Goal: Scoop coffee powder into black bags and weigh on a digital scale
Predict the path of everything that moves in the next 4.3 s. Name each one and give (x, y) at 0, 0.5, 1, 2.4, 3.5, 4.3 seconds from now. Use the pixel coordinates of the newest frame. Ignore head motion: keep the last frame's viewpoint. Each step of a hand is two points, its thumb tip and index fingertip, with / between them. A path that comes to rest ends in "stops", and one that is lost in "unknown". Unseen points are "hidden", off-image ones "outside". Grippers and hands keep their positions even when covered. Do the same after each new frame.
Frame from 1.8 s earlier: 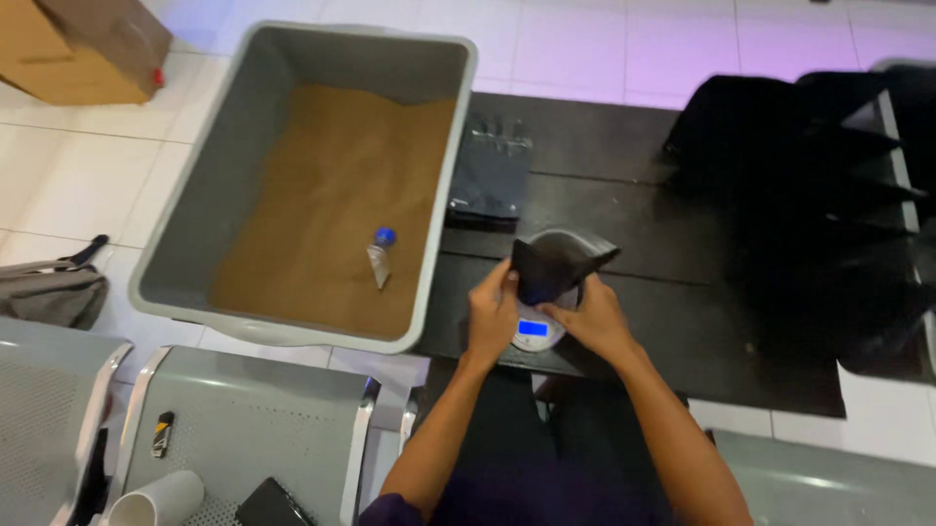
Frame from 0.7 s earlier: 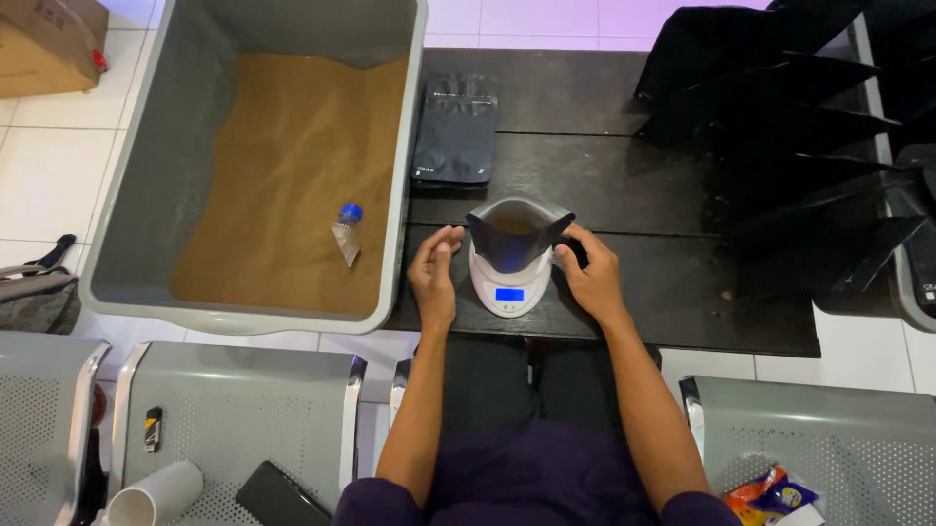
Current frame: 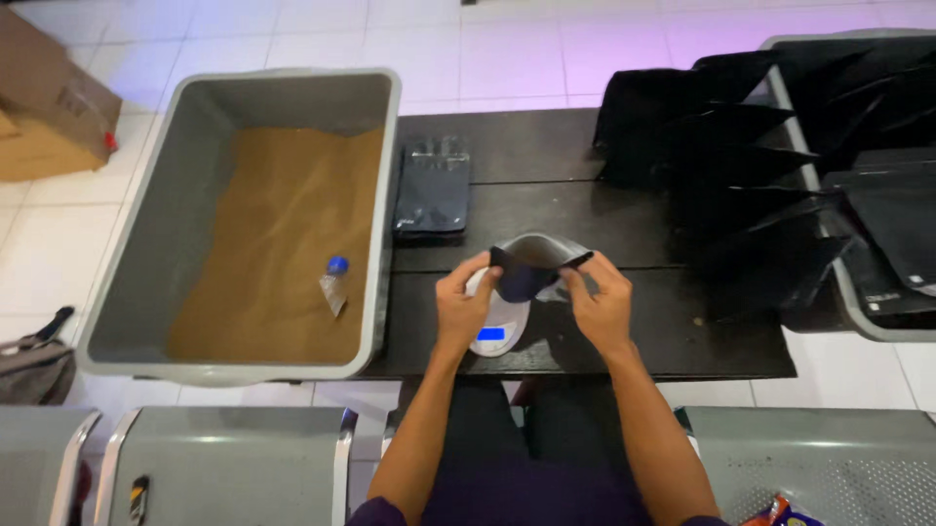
black stand-up pouch: (535, 266) (604, 292) (612, 287) (611, 295) (657, 171) (657, 171)
left hand: (496, 270)/(494, 261) (572, 289)/(583, 271) (599, 284)/(600, 278) (599, 308)/(603, 282) (627, 178)/(614, 158) (432, 288)/(436, 275)
right hand: (561, 267)/(563, 271) (620, 294)/(626, 273) (610, 289)/(619, 280) (633, 293)/(629, 274) (594, 233)/(595, 210) (427, 229)/(431, 214)

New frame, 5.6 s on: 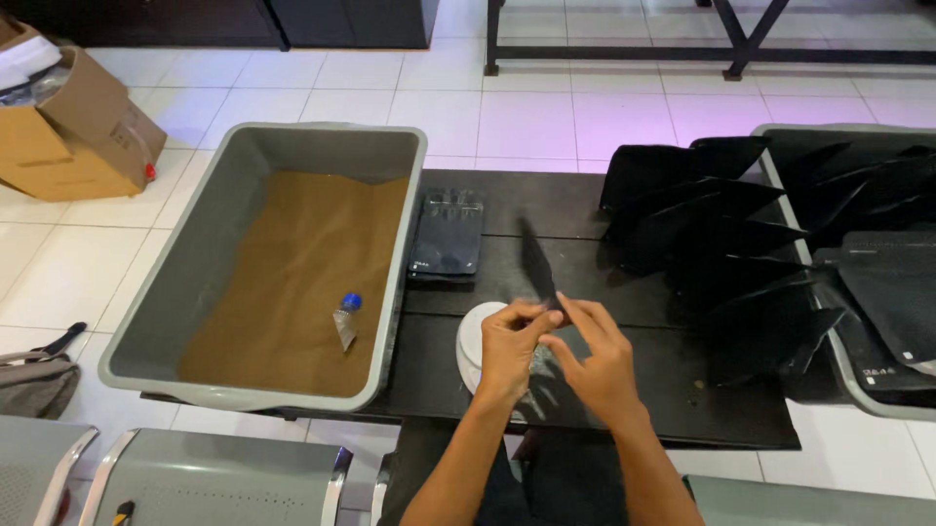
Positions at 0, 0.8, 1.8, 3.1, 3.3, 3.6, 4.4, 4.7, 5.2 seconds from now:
black stand-up pouch: (538, 266) (517, 304) (559, 290) (587, 321) (576, 315) (569, 297) (558, 319) (466, 347) (203, 312)
left hand: (561, 312)/(550, 311) (574, 326)/(561, 328) (558, 313)/(548, 285) (511, 304)/(503, 305) (500, 300)/(499, 296) (486, 305)/(485, 308) (512, 349)/(482, 284) (482, 399)/(471, 300) (270, 326)/(198, 268)
right hand: (541, 335)/(557, 296) (580, 321)/(573, 312) (593, 344)/(591, 347) (623, 333)/(635, 314) (633, 326)/(640, 318) (634, 342)/(635, 314) (609, 350)/(617, 347) (527, 364)/(539, 372) (336, 255)/(320, 250)

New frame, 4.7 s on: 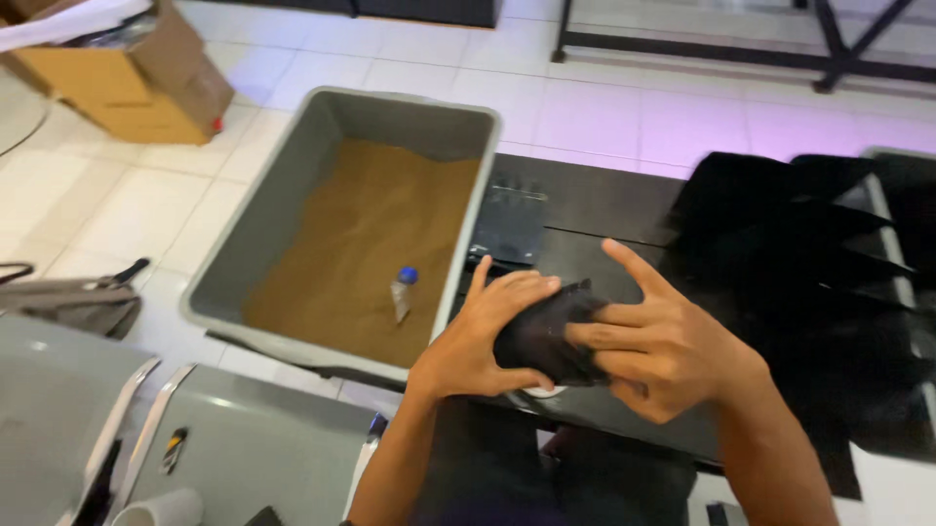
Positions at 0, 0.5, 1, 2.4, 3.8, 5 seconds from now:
black stand-up pouch: (553, 335) (304, 263) (281, 258) (267, 248) (346, 236) (344, 237)
clear bottle scoop with blue cap: (402, 294) (402, 294) (407, 306) (407, 305) (446, 172) (355, 174)
left hand: (551, 388)/(553, 287) (350, 285)/(286, 219) (321, 263)/(255, 237) (315, 251)/(225, 232) (372, 264)/(315, 214) (369, 266)/(316, 213)
right hand: (610, 360)/(620, 371) (413, 224)/(398, 217) (438, 289)/(402, 284) (418, 305)/(412, 299) (454, 153)/(446, 154) (397, 173)/(370, 155)

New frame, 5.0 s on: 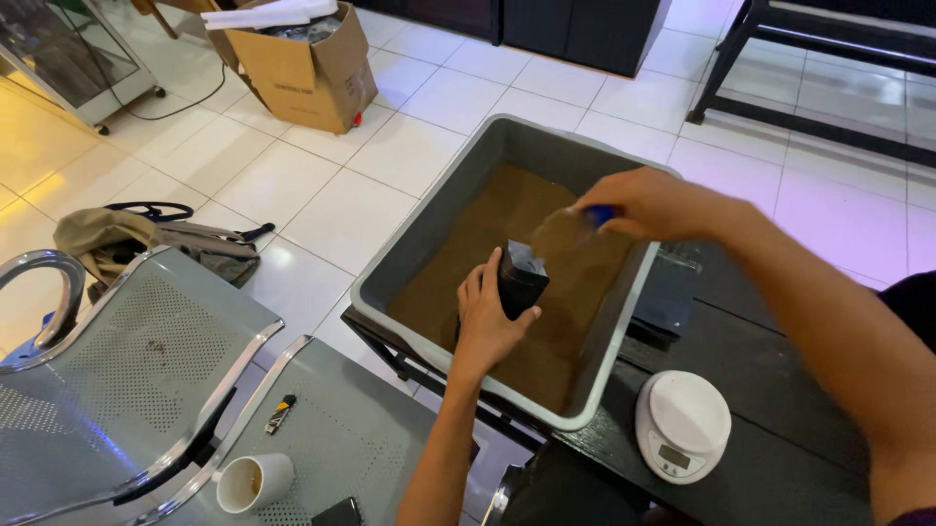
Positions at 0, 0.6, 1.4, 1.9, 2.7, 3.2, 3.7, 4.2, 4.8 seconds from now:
black stand-up pouch: (519, 279) (510, 274) (509, 272) (516, 282) (497, 269) (499, 268) (508, 276) (506, 270) (502, 268)
clear bottle scoop with blue cap: (567, 228) (569, 255) (590, 256) (538, 244) (533, 354) (571, 285) (534, 237) (573, 227) (562, 339)
left hand: (538, 314)/(496, 249) (532, 306)/(485, 246) (532, 305)/(484, 244) (535, 310)/(496, 247) (522, 295)/(473, 241) (522, 297)/(474, 243) (529, 306)/(488, 246) (526, 303)/(483, 245) (521, 298)/(478, 242)
right hand: (602, 233)/(575, 209) (593, 239)/(577, 239) (614, 257)/(595, 248) (595, 232)/(557, 224) (537, 344)/(524, 352) (588, 283)/(569, 274) (580, 232)/(549, 216) (608, 215)/(581, 212) (574, 344)/(547, 337)

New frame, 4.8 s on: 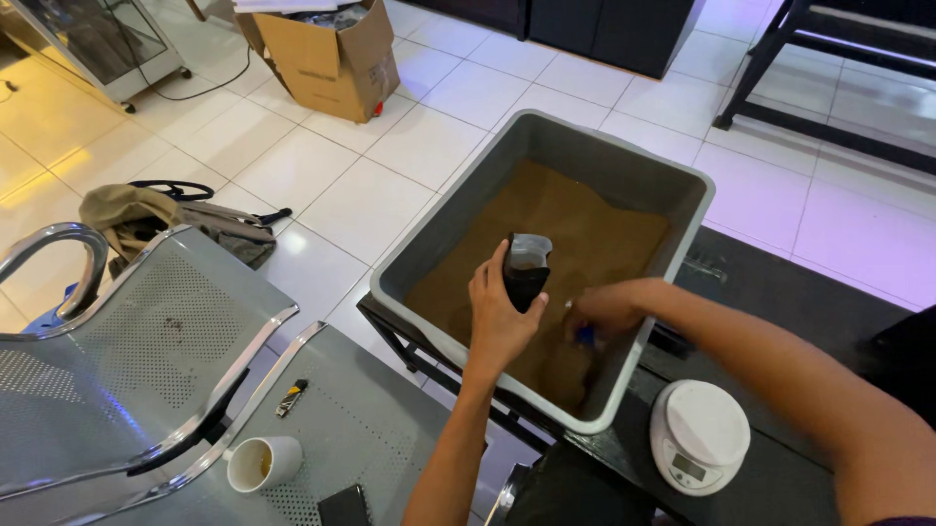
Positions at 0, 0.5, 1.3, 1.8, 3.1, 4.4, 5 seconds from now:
black stand-up pouch: (526, 270) (535, 275) (529, 270) (569, 261) (884, 494) (722, 414) (728, 395)
clear bottle scoop with blue cap: (581, 345) (615, 232) (586, 278) (589, 327) stops
left hand: (545, 302)/(503, 242) (550, 310)/(516, 247) (548, 299)/(507, 236) (618, 293)/(544, 225) (847, 459)/(869, 458) (651, 391)/(664, 381) (684, 392)/(689, 389)
right hand: (593, 351)/(565, 342) (647, 233)/(623, 214) (615, 283)/(596, 263) (596, 294)/(605, 289) outside (767, 458)/(770, 438) (767, 437)/(774, 432)

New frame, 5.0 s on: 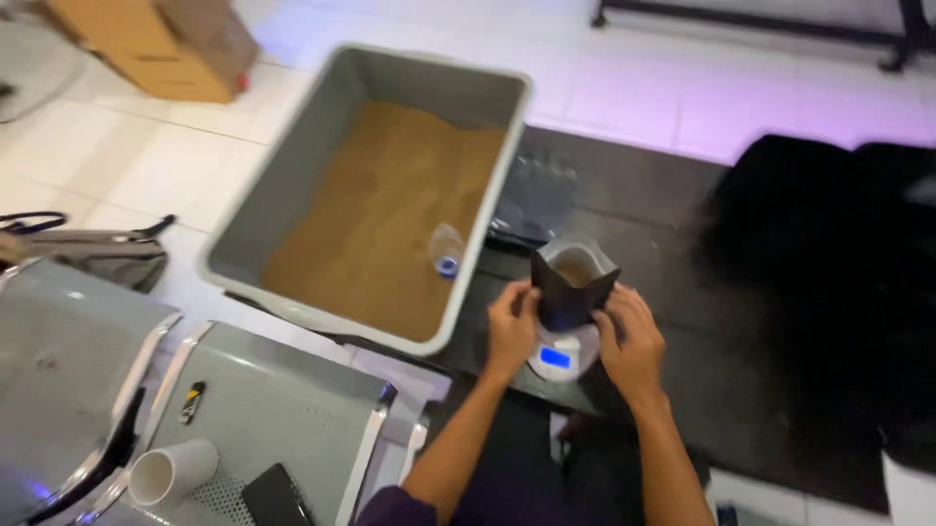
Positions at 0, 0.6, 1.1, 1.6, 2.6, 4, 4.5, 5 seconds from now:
black stand-up pouch: (570, 285) (523, 252) (512, 245) (516, 245) (586, 302) (586, 302) (586, 302) (556, 265)
left hand: (534, 292)/(539, 289) (515, 278)/(516, 285) (514, 270)/(520, 271) (511, 277)/(513, 279) (512, 296)/(517, 283) (520, 296)/(524, 281) (532, 302)/(535, 282) (536, 284)/(538, 291)
right hand: (596, 312)/(604, 306) (548, 301)/(581, 247) (534, 283)/(561, 225) (543, 288)/(572, 238) (640, 323)/(641, 304) (643, 324)/(638, 315) (633, 324)/(633, 315) (579, 339)/(613, 286)

